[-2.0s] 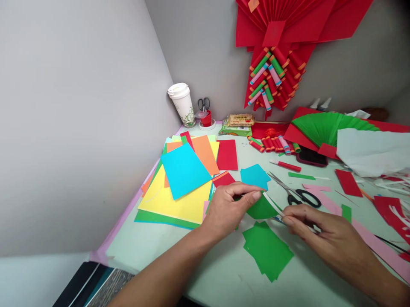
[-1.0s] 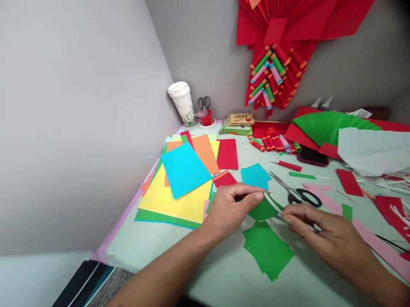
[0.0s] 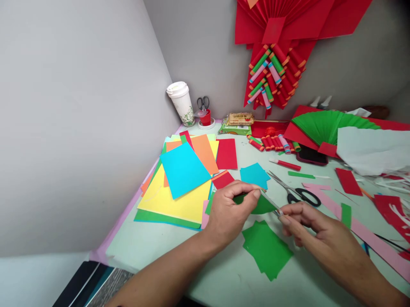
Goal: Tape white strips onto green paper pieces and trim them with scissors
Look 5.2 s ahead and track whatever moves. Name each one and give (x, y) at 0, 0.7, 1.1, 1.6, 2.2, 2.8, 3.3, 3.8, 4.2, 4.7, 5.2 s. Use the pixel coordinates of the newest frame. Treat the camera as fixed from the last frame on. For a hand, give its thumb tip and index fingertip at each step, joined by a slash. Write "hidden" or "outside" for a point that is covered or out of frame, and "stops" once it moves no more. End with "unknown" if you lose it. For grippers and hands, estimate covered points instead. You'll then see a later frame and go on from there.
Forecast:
thin roll of white tape: (296, 221) (295, 224) (296, 222) (296, 222) (297, 220) (302, 223) (300, 230) (301, 231) (293, 219) (280, 198) (269, 183)
small green paper rectangle: (258, 204) (257, 203) (257, 205) (257, 205) (260, 205) (262, 212) (258, 215) (259, 217) (256, 225) (247, 213) (244, 202)
left hand: (261, 191)/(264, 193) (260, 190)/(263, 192) (259, 189)/(263, 192) (259, 190)/(262, 194) (261, 190)/(263, 195) (270, 200)/(269, 207) (280, 220)/(275, 221) (286, 225)/(279, 223) (276, 213)/(270, 216) (262, 193)/(252, 197) (253, 182)/(247, 187)
right hand: (281, 217)/(279, 219) (279, 220)/(281, 218) (280, 218)/(275, 204) (280, 220)/(274, 210) (283, 219)/(280, 217) (287, 218)/(285, 222) (284, 223)/(280, 226) (285, 226)/(277, 226) (291, 219)/(279, 206) (301, 200)/(297, 188) (302, 194)/(301, 182)

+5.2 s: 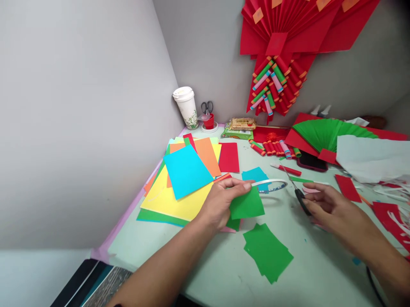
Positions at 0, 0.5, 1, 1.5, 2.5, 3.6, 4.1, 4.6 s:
black-handled scissors: (297, 193) (275, 214) (275, 216) (275, 215) hidden (292, 198) stops
thin roll of white tape: (270, 186) (260, 174) (271, 182) (273, 184) (263, 185) (288, 194) stops
small green paper rectangle: (247, 203) (237, 194) (247, 204) (250, 205) (246, 203) (230, 215) (228, 208) (228, 208)
left hand: (255, 184)/(250, 190) (243, 177)/(240, 179) (256, 186)/(250, 192) (259, 189)/(252, 196) (256, 187)/(253, 192) (239, 198)/(241, 203) (275, 261)/(266, 229) (273, 259)/(268, 231)
right hand: (303, 198)/(301, 187) (298, 225)/(270, 212) (288, 224)/(267, 210) (285, 222)/(265, 210) unknown

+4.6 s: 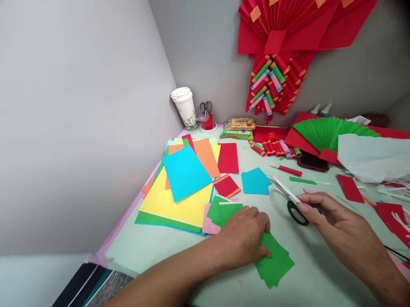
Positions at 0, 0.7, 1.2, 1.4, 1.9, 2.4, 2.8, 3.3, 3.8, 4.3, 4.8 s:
thin roll of white tape: (286, 193) (287, 193) (281, 199) (279, 201) (276, 209) (289, 227) (287, 216) (290, 226) (292, 225) stops
small green paper rectangle: (269, 252) (266, 250) (272, 230) (264, 229) (264, 238) (262, 229) (250, 205) (253, 203) (259, 209) stops
left hand: (274, 263)/(268, 233) (275, 244)/(268, 236) (268, 208)/(264, 211) (272, 210)/(266, 203) (274, 211)/(263, 212) (280, 213)/(264, 206) (256, 187)/(257, 188) (259, 192)/(260, 190) (271, 204)/(277, 201) (274, 206)/(280, 206) (275, 207)/(280, 208)

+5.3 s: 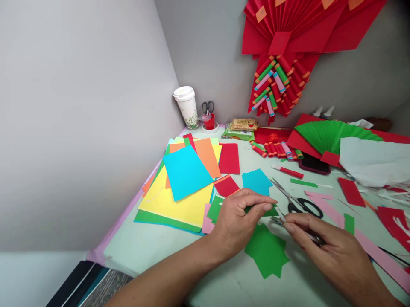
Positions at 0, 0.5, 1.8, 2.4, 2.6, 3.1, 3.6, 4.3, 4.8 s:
thin roll of white tape: (295, 229) (296, 228) (300, 231) (301, 234) (300, 234) (301, 233) (303, 231) (306, 235) (307, 236)
small green paper rectangle: (261, 211) (261, 213) (263, 215) (259, 213) (261, 215) (262, 216) (264, 214) (265, 220) (266, 225)
left hand: (272, 205)/(279, 204) (277, 208)/(283, 207) (264, 198)/(269, 200) (264, 197)/(269, 198) (265, 198)/(271, 199) (266, 200)/(273, 201) (275, 206)/(272, 200) (282, 215)/(274, 214) (284, 218)/(277, 222)
right hand: (286, 227)/(281, 228) (287, 226)/(278, 223) (290, 225)/(279, 208) (287, 227)/(278, 209) (286, 227)/(277, 212) (287, 226)/(282, 224) (290, 224)/(285, 222) (290, 227)/(284, 226) (289, 228)/(283, 228)

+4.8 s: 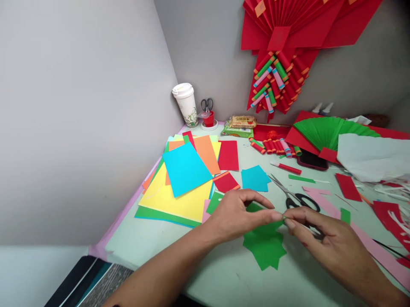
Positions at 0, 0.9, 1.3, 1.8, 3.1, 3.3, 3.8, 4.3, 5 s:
black-handled scissors: (291, 195) (291, 195) (291, 195) (293, 197) (285, 220) (284, 218) stops
thin roll of white tape: (304, 229) (300, 228) (296, 224) (286, 206) (257, 173) (259, 174) (270, 183) stops
small green paper rectangle: (263, 218) (263, 229) (259, 236) (258, 228) (248, 201) (250, 203) (261, 212) stops
left hand: (281, 211)/(274, 215) (283, 226)/(274, 223) (277, 224)/(269, 223) (271, 210)/(261, 211) (245, 178)/(243, 188) (250, 181)/(248, 191) (261, 189)/(258, 200) stops
right hand: (286, 221)/(280, 222) (287, 226)/(275, 222) (290, 223)/(279, 210) (303, 200)/(299, 190) (293, 230)/(269, 217) (292, 228)/(270, 216) (289, 223)/(268, 212) (288, 221)/(268, 212) (286, 221)/(265, 211)

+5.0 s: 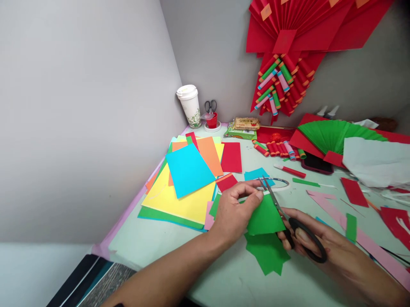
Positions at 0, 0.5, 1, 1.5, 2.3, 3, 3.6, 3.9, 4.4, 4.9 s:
black-handled scissors: (286, 222) (298, 217) (301, 200) stops
thin roll of white tape: (273, 185) (275, 186) (273, 188) (279, 207) (289, 198) (290, 199) (292, 193) (283, 200) (277, 204) (275, 208)
small green paper rectangle: (265, 216) (263, 218) (260, 217) (261, 225) (226, 199) stops
small green paper rectangle: (267, 251) (267, 251) (267, 251) (267, 251) (267, 251) (269, 247) (274, 206) (268, 207) (270, 214) (270, 222)
left hand: (266, 193)/(263, 202) (264, 194)/(263, 202) (265, 195)/(262, 204) (271, 201)/(266, 211) (256, 215)/(251, 198) (266, 250)/(266, 236) (267, 207)/(273, 214) (269, 208)/(258, 206) (278, 215)/(266, 205) (279, 221)/(263, 215)
right hand: (292, 226)/(269, 214) (309, 227)/(283, 215) (302, 207)/(302, 196) (296, 218)/(286, 215) (297, 207)/(291, 204) (298, 207)/(292, 203) (297, 206)/(290, 203) (288, 210)/(280, 209) (281, 221)/(270, 217) (279, 224)/(266, 219)

